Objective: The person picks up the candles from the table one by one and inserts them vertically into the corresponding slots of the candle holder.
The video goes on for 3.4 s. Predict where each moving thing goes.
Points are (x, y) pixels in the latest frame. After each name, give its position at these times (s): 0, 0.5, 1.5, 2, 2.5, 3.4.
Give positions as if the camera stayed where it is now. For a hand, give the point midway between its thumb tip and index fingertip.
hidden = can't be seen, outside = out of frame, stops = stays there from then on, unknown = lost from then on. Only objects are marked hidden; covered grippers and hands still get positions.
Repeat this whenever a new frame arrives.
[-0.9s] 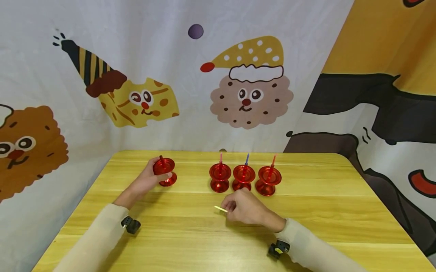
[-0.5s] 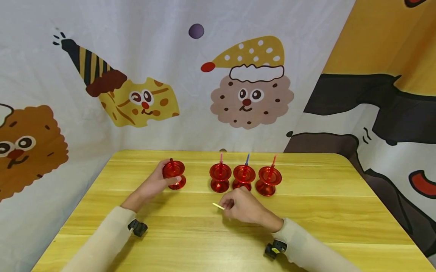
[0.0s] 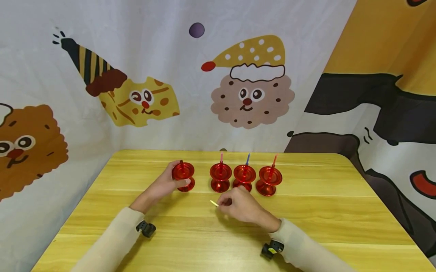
red metal candle holder: (183, 175) (191, 176) (196, 177) stops
thin yellow candle: (215, 204) (211, 195) (199, 158) (196, 158) stops
left hand: (185, 171) (193, 172) (200, 174) stops
right hand: (219, 209) (214, 201) (199, 160) (197, 159) (196, 163) (196, 163)

